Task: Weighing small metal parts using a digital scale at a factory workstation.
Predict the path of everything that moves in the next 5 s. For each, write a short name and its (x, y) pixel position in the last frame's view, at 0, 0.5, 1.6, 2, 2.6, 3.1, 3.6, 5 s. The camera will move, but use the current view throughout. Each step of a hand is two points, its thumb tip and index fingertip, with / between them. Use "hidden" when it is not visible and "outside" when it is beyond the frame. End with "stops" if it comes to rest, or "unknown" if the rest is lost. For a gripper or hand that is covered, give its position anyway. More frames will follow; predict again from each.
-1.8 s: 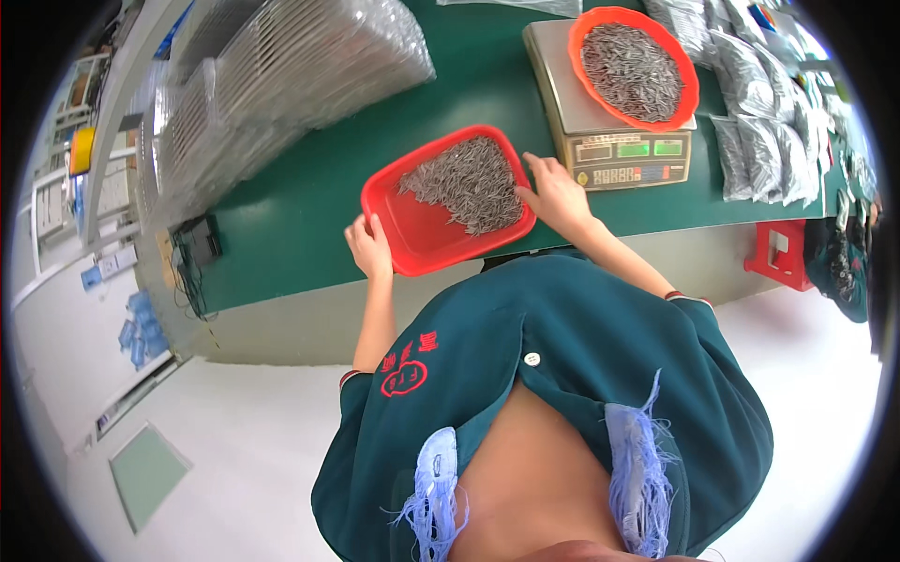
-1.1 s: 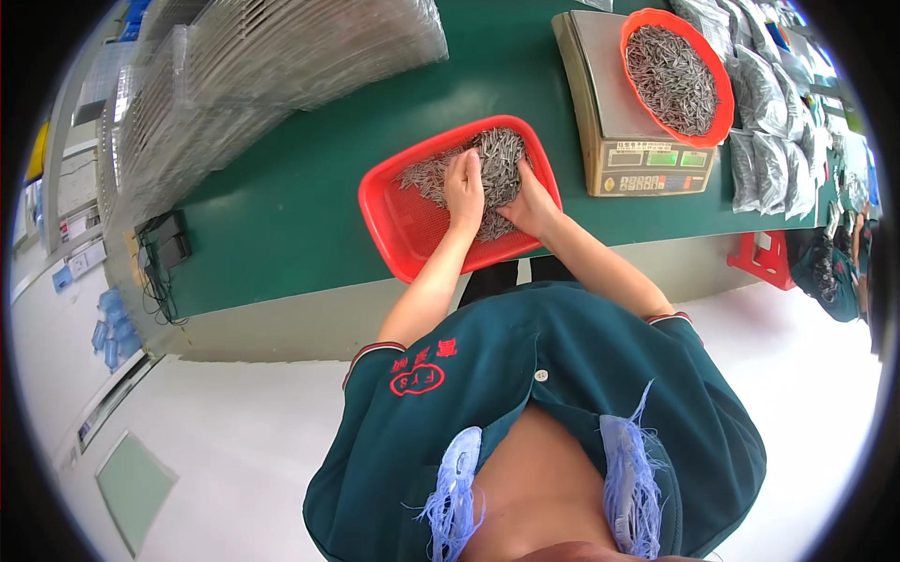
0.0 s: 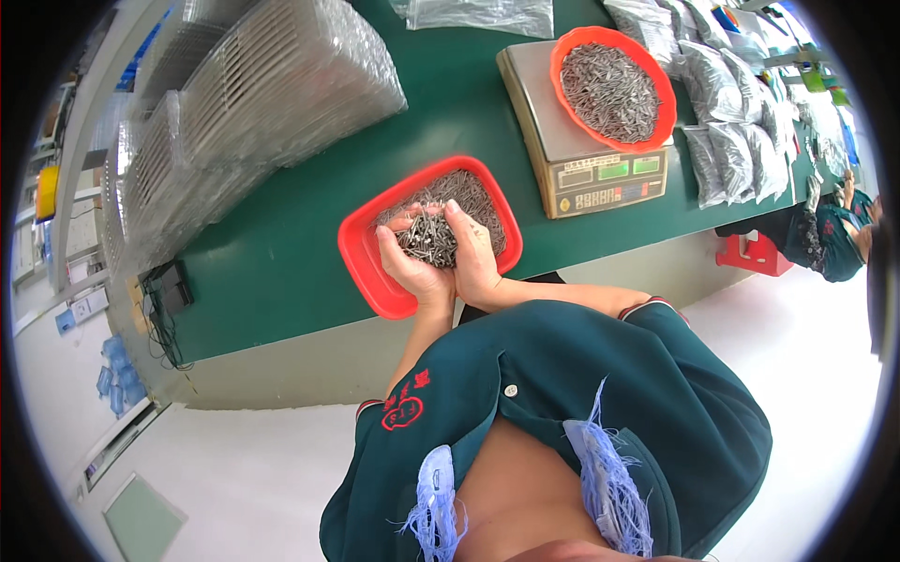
red rectangular plastic basket: (429, 236) (429, 236) (429, 236) (429, 236) (434, 225) (440, 200) stops
handful of small metal pins: (427, 239) (465, 196) (620, 94) hidden hidden hidden hidden hidden
left hand: (376, 231)/(406, 227) (409, 184)/(443, 179) (606, 99)/(601, 81) (481, 146)/(482, 130) (476, 199)/(445, 175) (486, 205)/(474, 190) (478, 195)/(472, 188) (631, 95)/(624, 84)
right hand: (451, 207)/(429, 214) (492, 161)/(465, 170) (645, 59)/(618, 58) (615, 129)/(579, 126) (503, 226)/(506, 254) (507, 220)/(513, 242) (478, 170)/(454, 194) (642, 67)/(619, 61)

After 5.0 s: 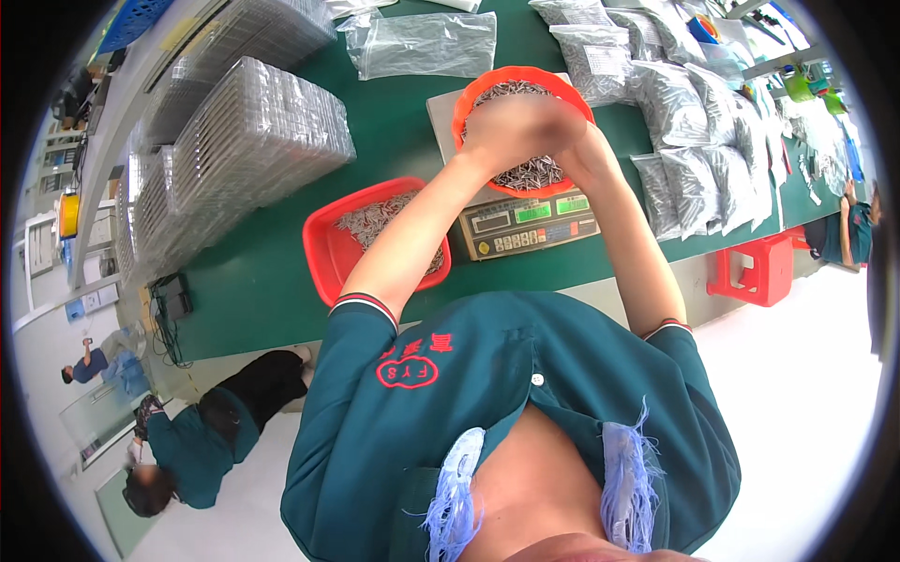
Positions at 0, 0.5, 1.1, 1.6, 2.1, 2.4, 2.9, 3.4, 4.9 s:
handful of small metal pins: hidden hidden (430, 239) (415, 242) (410, 248) (407, 249) (499, 152) hidden hidden
left hand: (547, 134)/(542, 122) (394, 206)/(395, 198) (432, 223)/(430, 224) (407, 249)/(410, 238) (354, 247)/(362, 237) (368, 248)/(376, 240) (384, 252)/(387, 248) (405, 265)/(383, 242) (387, 246)/(380, 231)
right hand: (558, 102)/(541, 98) (587, 122)/(570, 110) (439, 227)/(428, 241) (414, 220)/(398, 225) (408, 226)/(396, 234) (402, 228)/(390, 235) (509, 128)/(486, 123) (565, 104)/(554, 103) (433, 180)/(415, 182)

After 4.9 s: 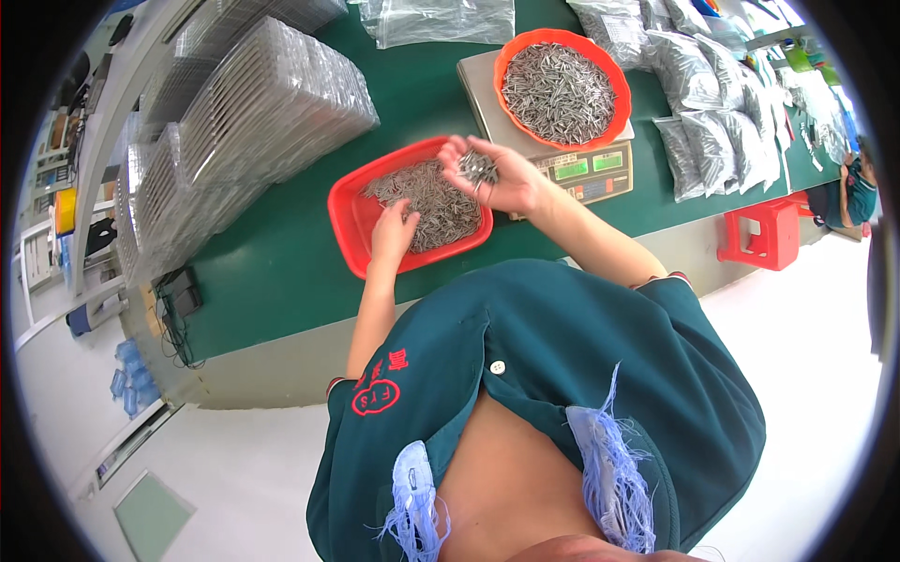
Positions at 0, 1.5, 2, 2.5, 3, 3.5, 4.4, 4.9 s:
handful of small metal pins: hidden (453, 206) (557, 102) hidden hidden hidden hidden hidden
handful of small metal pins: hidden hidden hidden hidden (431, 221) (457, 204) hidden hidden
left hand: (418, 214)/(408, 199) (440, 206)/(440, 195) (442, 228)/(426, 198) (471, 222)/(461, 177) (440, 210)/(439, 208) (448, 203)/(448, 187) (457, 235)/(444, 202) (435, 212)/(436, 210)
right hand: (473, 137)/(457, 139) (446, 184)/(434, 191) (566, 81)/(546, 80) (595, 52)/(579, 49) (473, 175)/(461, 186) (448, 179)/(434, 187) (599, 48)/(579, 44) (464, 182)/(453, 196)

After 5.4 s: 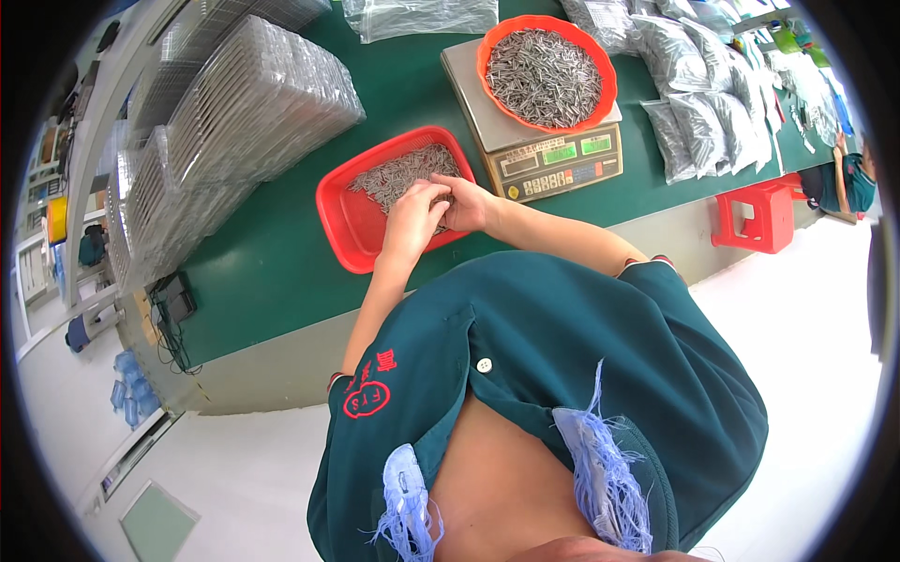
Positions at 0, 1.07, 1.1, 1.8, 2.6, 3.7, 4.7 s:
left hand: (442, 203)/(445, 189) (462, 220)/(455, 191) (462, 218)/(456, 192) (447, 197)/(443, 187) (447, 227)/(438, 196) (408, 186)/(407, 180) (449, 227)/(446, 215)
right hand: (433, 174)/(418, 185) (523, 82)/(503, 81) (498, 104)/(481, 104) (431, 173)/(416, 185) (601, 29)/(564, 27) (443, 176)/(429, 184) (467, 133)/(447, 145)

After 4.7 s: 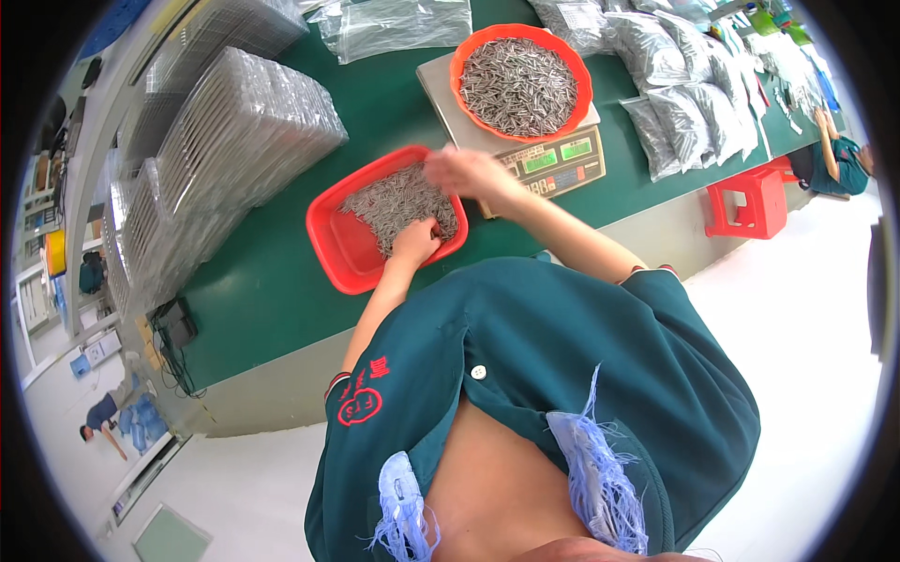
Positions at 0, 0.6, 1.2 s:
handful of small metal pins: (436, 232) (437, 215) (500, 134)
left hand: (438, 241)/(434, 229) (437, 217)/(435, 209) (448, 236)/(443, 202)
right hand: (446, 149)/(428, 161) (432, 198)/(416, 213) (506, 110)/(483, 113)

